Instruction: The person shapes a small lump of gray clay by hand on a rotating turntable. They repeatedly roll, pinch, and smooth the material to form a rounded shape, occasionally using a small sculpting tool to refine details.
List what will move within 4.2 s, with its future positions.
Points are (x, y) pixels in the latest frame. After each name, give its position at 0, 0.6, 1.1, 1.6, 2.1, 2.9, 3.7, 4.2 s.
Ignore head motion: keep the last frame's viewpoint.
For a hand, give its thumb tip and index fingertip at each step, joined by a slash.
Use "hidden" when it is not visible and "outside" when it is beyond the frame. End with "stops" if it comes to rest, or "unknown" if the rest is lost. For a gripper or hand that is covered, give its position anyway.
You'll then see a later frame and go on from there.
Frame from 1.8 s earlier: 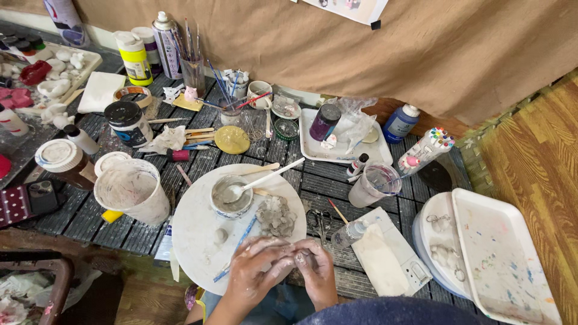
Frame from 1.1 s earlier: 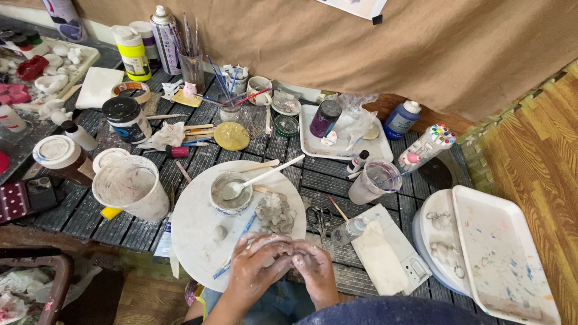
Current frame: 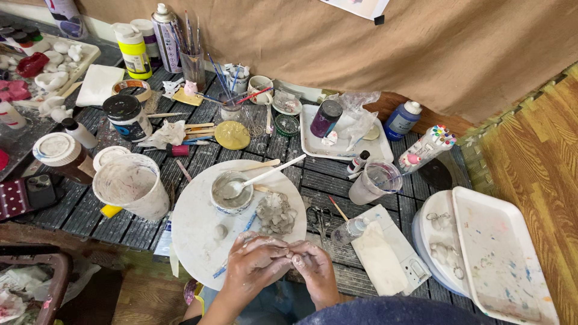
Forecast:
gray clay figure: (294, 255) (296, 256) (306, 261) (307, 263) (298, 257) (305, 257) (299, 260) hidden
right hand: (297, 257)/(291, 253) (293, 256)/(292, 249) (294, 260)/(297, 251) (291, 257)/(298, 248) (296, 257)/(298, 243) (293, 258)/(300, 246) (296, 259)/(295, 251) (294, 260)/(293, 247)

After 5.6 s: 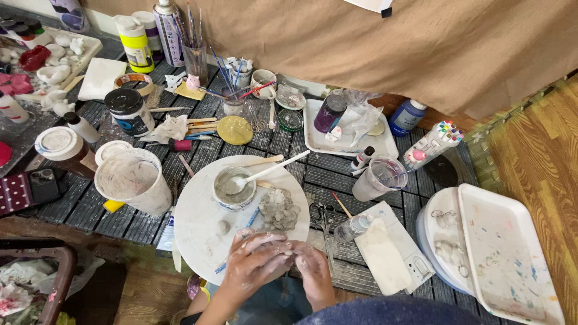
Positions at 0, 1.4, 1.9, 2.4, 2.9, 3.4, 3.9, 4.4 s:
gray clay figure: hidden (285, 252) (295, 253) (293, 253) hidden hidden hidden (296, 256)
left hand: (283, 260)/(283, 248) (273, 246)/(273, 234) (277, 254)/(276, 248) (277, 255)/(278, 247) (280, 253)/(279, 243) (286, 248)/(287, 237) (296, 258)/(296, 247) (288, 257)/(287, 239)
right hand: (300, 257)/(294, 246) (295, 259)/(291, 234) (287, 249)/(289, 242) (287, 252)/(285, 240) (289, 251)/(289, 242) (298, 252)/(300, 238) (305, 252)/(305, 247) (302, 251)/(303, 246)

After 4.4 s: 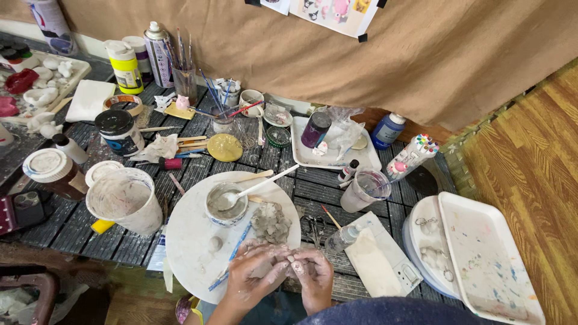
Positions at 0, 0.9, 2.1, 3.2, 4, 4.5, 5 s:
gray clay figure: (291, 265) (303, 267) hidden hidden hidden hidden hidden
left hand: (283, 266)/(282, 249) (278, 263)/(275, 241) (282, 268)/(280, 256) (276, 271)/(275, 258) stops
right hand: (296, 262)/(297, 256) (293, 262)/(295, 256) (284, 262)/(290, 255) (285, 266)/(289, 259) (282, 265)/(284, 258) stops

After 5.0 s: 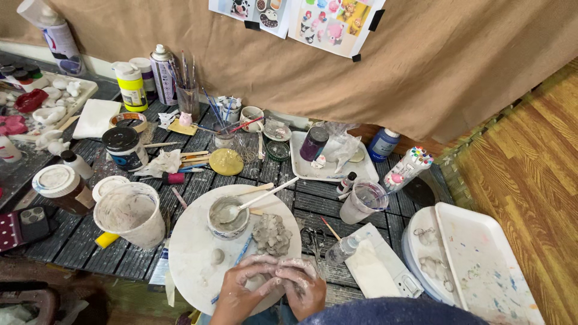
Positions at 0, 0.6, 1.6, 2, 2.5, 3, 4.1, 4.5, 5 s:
left hand: (275, 284)/(274, 271) (273, 278)/(275, 266) (269, 268)/(273, 253) (267, 266)/(270, 253) (268, 268)/(269, 253) (268, 268)/(270, 254) (265, 268)/(268, 253) stops
right hand: (282, 277)/(280, 271) (282, 273)/(282, 265) (280, 262)/(277, 255) (275, 262)/(272, 256) stops

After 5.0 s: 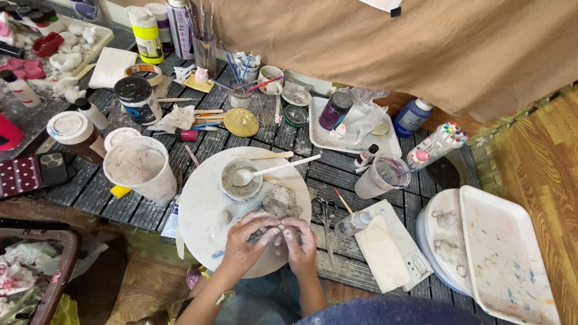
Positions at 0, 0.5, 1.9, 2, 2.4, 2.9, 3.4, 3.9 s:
gray clay figure: (280, 239) (280, 238) (281, 235) (282, 235) (285, 235) (276, 229) (273, 228) (270, 229)
small gray clay ball: (225, 217) (225, 217) (225, 217) (225, 217) (225, 217) (233, 217) (245, 219) (248, 222)
left hand: (275, 232)/(275, 221) (274, 234)/(274, 216) (275, 236)/(276, 221) (277, 236)/(276, 218) (226, 237)/(220, 204) (239, 229)/(232, 210) (248, 228)/(245, 211) (250, 233)/(249, 212)
right hand: (286, 230)/(284, 223) (285, 230)/(284, 223) (286, 233)/(288, 227) (286, 232)/(287, 227) (288, 229)/(286, 221) (272, 225)/(275, 213) (267, 223)/(268, 213) (261, 227)/(264, 217)

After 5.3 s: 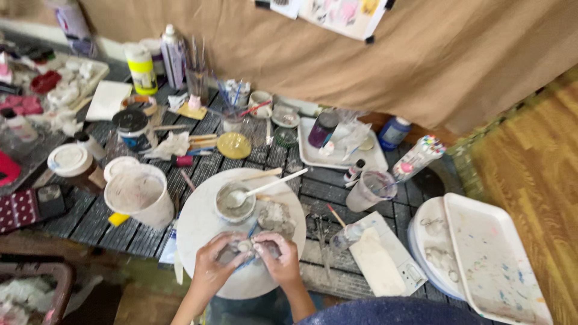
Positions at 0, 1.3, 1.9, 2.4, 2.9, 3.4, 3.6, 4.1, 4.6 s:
right hand: (257, 246)/(258, 239) (259, 245)/(259, 239) (269, 239)/(271, 234) (266, 243)/(267, 233) (266, 242)/(268, 231) (269, 242)/(269, 230) (272, 241)/(268, 235) (260, 248)/(259, 241) (259, 249)/(259, 243)

